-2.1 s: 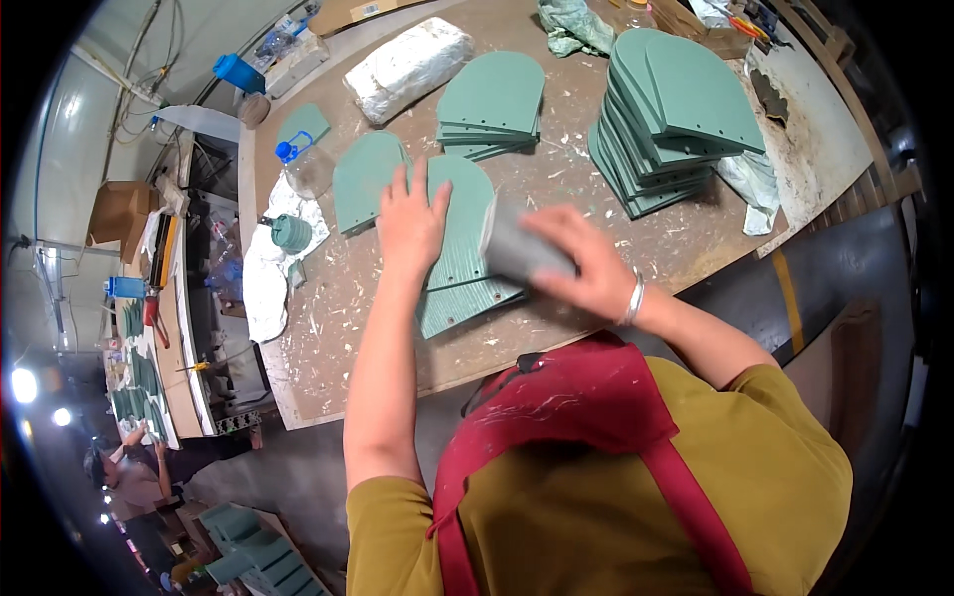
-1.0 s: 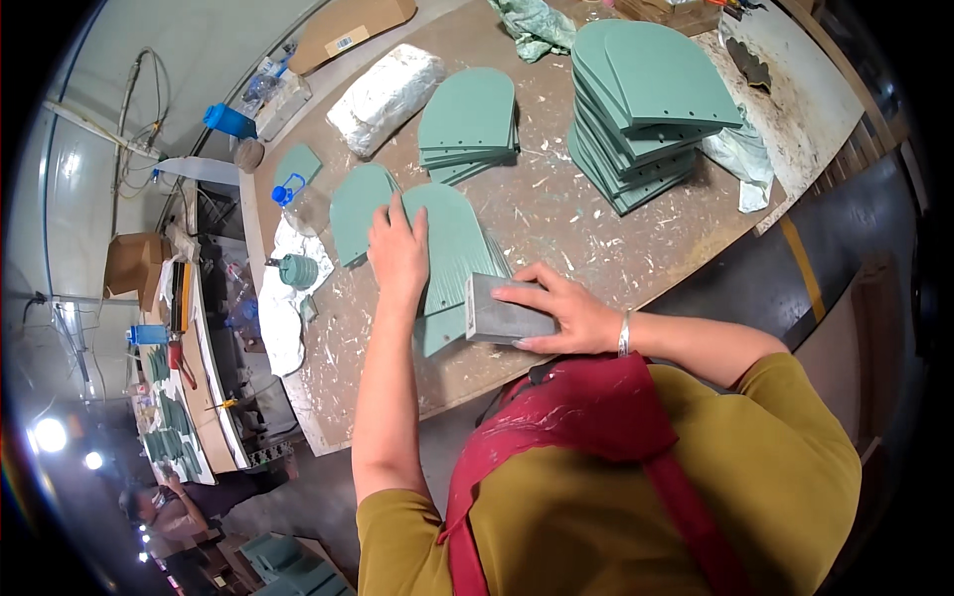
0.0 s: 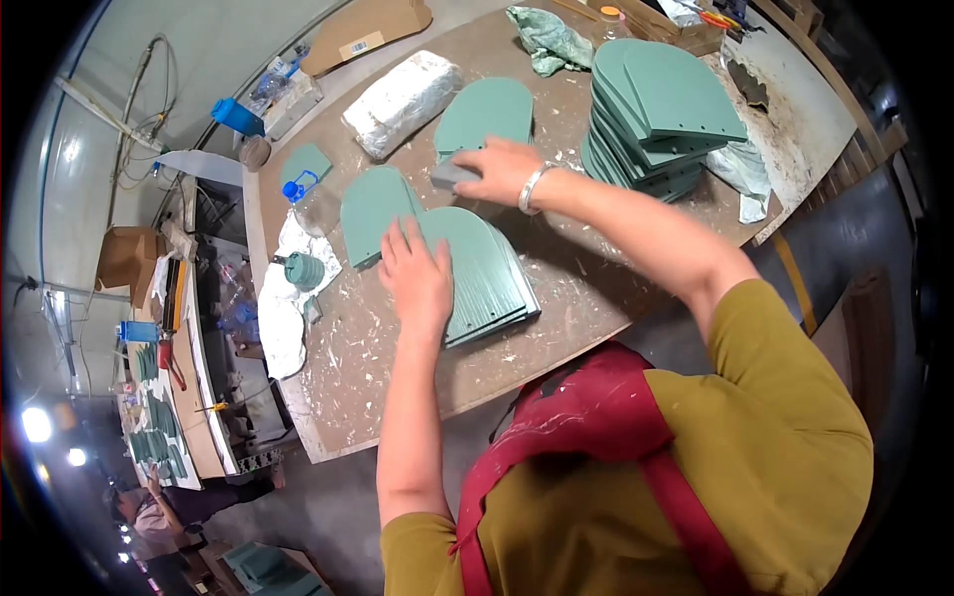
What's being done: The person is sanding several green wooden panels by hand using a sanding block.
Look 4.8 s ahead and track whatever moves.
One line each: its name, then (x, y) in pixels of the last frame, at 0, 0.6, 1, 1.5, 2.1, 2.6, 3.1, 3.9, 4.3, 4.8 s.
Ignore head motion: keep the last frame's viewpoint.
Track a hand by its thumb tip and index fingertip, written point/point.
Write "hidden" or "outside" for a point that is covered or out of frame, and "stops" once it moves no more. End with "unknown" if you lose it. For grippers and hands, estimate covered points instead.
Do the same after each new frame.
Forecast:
gray sanding block: (455, 174) (399, 296) (383, 229) (520, 220) (609, 247) (482, 215) (464, 191) (499, 193) (436, 199) (414, 277)
green arched wooden panel: (471, 274) (463, 267) (467, 276) (460, 276) (473, 126) (484, 122) stops
left hand: (441, 244)/(407, 221) (530, 312)/(512, 266) (538, 312)/(512, 261) (419, 312)/(411, 324) (420, 128)/(427, 143) (445, 233)/(435, 218) (441, 228)/(435, 215) (439, 232)/(425, 213) (534, 325)/(519, 275) (530, 323)/(528, 282)
right hand: (461, 191)/(456, 161) (415, 316)/(399, 296) (409, 252)/(387, 233) (534, 221)/(516, 203) (623, 248)/(606, 226) (492, 243)/(479, 200) (476, 216)/(470, 178) (510, 215)/(504, 178) (445, 217)/(440, 195) (437, 292)/(410, 273)

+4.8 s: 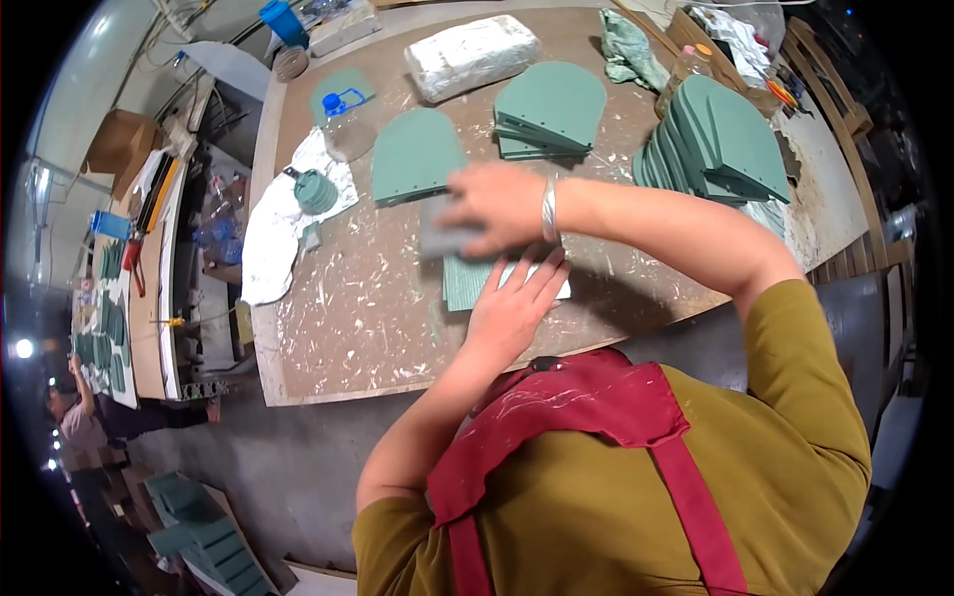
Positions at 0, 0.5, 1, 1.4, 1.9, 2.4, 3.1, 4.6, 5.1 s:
gray sanding block: (447, 228) (427, 243) (507, 138) (581, 185) (556, 268) (564, 221) (580, 213) (425, 166) (668, 203)
green arched wooden panel: (499, 262) (499, 261) (504, 250) (482, 229) (510, 241) (508, 246) (494, 239) (490, 248) (452, 140)
left hand: (548, 307)/(560, 265) (554, 307)/(562, 261) (537, 311)/(548, 268) (435, 248)/(428, 237) (499, 213)/(486, 173) (498, 207)/(487, 170) (537, 285)/(526, 226) (549, 302)/(544, 242) (362, 120)/(399, 107)
right hand: (468, 250)/(442, 223) (448, 260)/(433, 243) (517, 160)/(508, 120) (592, 191)/(583, 163) (571, 302)/(552, 259) (570, 261)/(560, 215) (587, 233)/(582, 192) (453, 185)/(436, 139) (683, 214)/(675, 180)

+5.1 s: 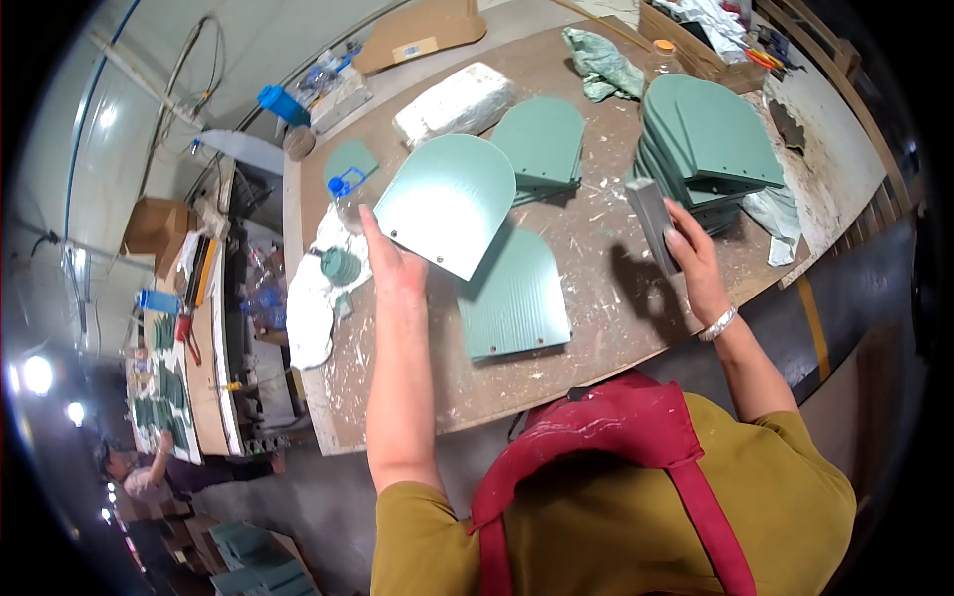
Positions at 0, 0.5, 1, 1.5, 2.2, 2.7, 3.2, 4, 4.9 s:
gray sanding block: (653, 225) (648, 260) (535, 224) (546, 211) (482, 224) (621, 269) (614, 288) (616, 291) (542, 242)
green arched wooden panel: (446, 204) (528, 142) (531, 142) (531, 142) (531, 142) (531, 142) (532, 142) (513, 146) (535, 141)
left hand: (360, 205)/(392, 184) (571, 197)/(568, 151) (494, 240)/(489, 241) (497, 241)/(486, 220) (571, 343)/(571, 295) (469, 241)/(472, 244) (475, 178)/(484, 193) (463, 182)/(472, 193) (554, 350)/(552, 300)
right hand: (667, 233)/(658, 199) (654, 282)/(655, 241) (546, 262)/(535, 221) (553, 234)/(553, 196) (485, 238)/(482, 213) (623, 288)/(626, 253) (622, 316)/(622, 270) (626, 318)/(625, 274) (536, 263)/(538, 230)

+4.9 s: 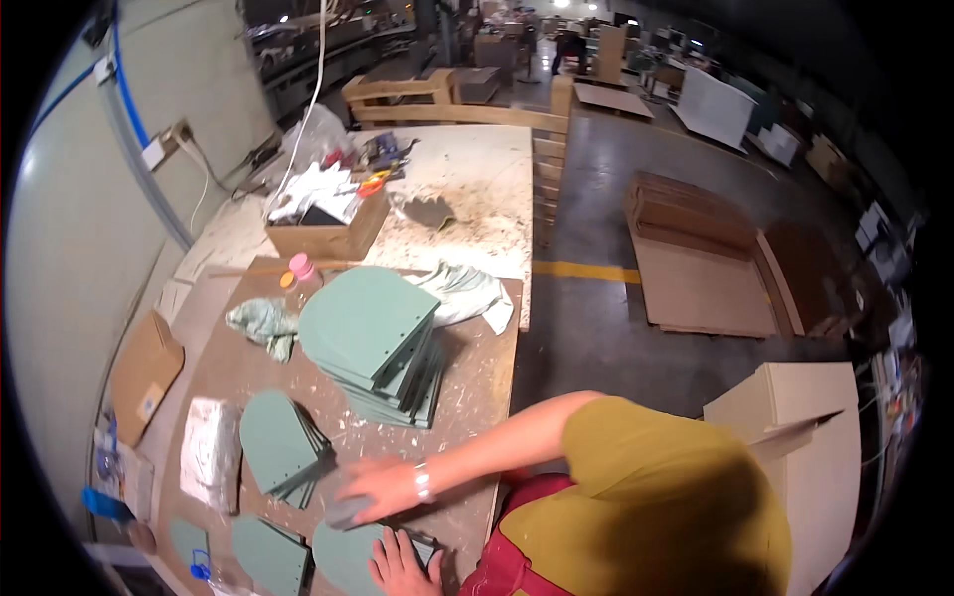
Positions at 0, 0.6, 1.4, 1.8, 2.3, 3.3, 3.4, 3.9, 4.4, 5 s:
gray sanding block: (350, 504) outside (355, 493) (353, 478) (360, 478) (409, 478) (420, 518) (341, 506) (376, 522) (408, 525)
green arched wooden panel: (365, 557) (366, 539) (380, 545) (380, 547) (382, 545) (391, 560) stops
left hand: (441, 553)/(399, 531) (449, 551)/(419, 535) (367, 544)/(320, 540) (352, 548)/(316, 540) (321, 519)/(317, 523) (438, 588)/(409, 574) (402, 571)/(365, 558) (388, 566)/(349, 552) stops
right hand: (362, 522)/(340, 497) outside/(383, 595) (366, 499)/(349, 476) (356, 479)/(344, 462) (369, 483)/(349, 460) (415, 479)/(395, 455) (450, 528)/(406, 506) (366, 519)/(335, 502) (404, 532)/(362, 516) (440, 535)/(395, 524)

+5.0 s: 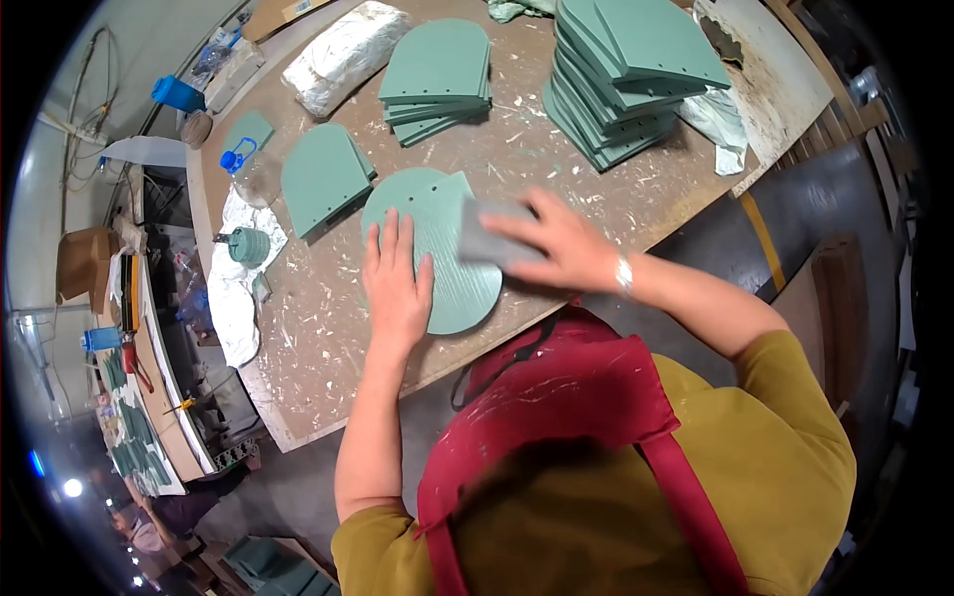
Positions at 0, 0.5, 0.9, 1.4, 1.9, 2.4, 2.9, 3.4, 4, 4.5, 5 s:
gray sanding block: (498, 234) (584, 222) (593, 239) (500, 200) (509, 256) (500, 193) (476, 202) (432, 163) (597, 236) (484, 206) (512, 243)
green arched wooden panel: (441, 255) (441, 256) (423, 240) (431, 242) (417, 248) (438, 252) (424, 255) (417, 266) (421, 66) (435, 66) (435, 66)
green arched wooden panel: hidden hidden hidden hidden hidden hidden hidden hidden (424, 258) (424, 244) (432, 228)
left hand: (425, 258)/(405, 221) (489, 270)/(490, 203) (420, 193)/(393, 176) (409, 209)/(380, 188) (370, 249)/(332, 237) (443, 255)/(420, 209) (498, 324)/(485, 269) (456, 313)/(462, 269) (447, 114)/(461, 75) (379, 257)/(347, 238) (403, 183)/(383, 160)
right hand: (514, 271)/(488, 221) (595, 238)/(586, 194) (598, 254)/(594, 217) (510, 220)/(508, 178) (522, 284)/(510, 233) (515, 223)/(501, 175) (492, 217)/(482, 173) (442, 182)/(435, 144) (604, 243)/(594, 214) (500, 198)/(484, 191) (528, 277)/(502, 224)

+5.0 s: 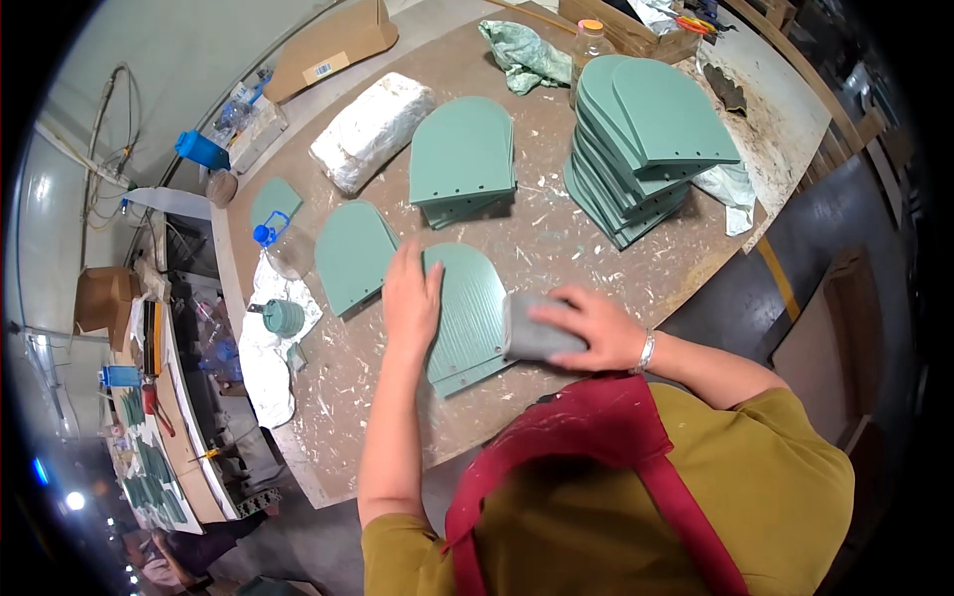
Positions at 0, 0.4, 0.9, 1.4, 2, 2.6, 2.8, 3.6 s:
gray sanding block: (541, 328) (517, 330) (454, 243) (407, 319) (494, 314) (579, 269) (509, 278) (541, 285)
green arched wooden panel: (465, 313) (466, 311) (462, 313) (467, 324) (467, 313) (456, 299) (414, 347) (465, 316)
left hand: (436, 268)/(416, 244) (441, 263)/(429, 243) (523, 353)/(513, 312) (525, 348)/(515, 311) (451, 277)/(425, 250) (376, 204)/(400, 238) (320, 239)/(362, 266) (421, 259)/(407, 237)
right hand: (556, 358)/(532, 311) (539, 355)/(504, 325) (462, 265)/(459, 227) (432, 334)/(402, 315) (519, 340)/(487, 310) (592, 268)/(574, 253) (522, 281)/(504, 258) (550, 299)/(543, 259)

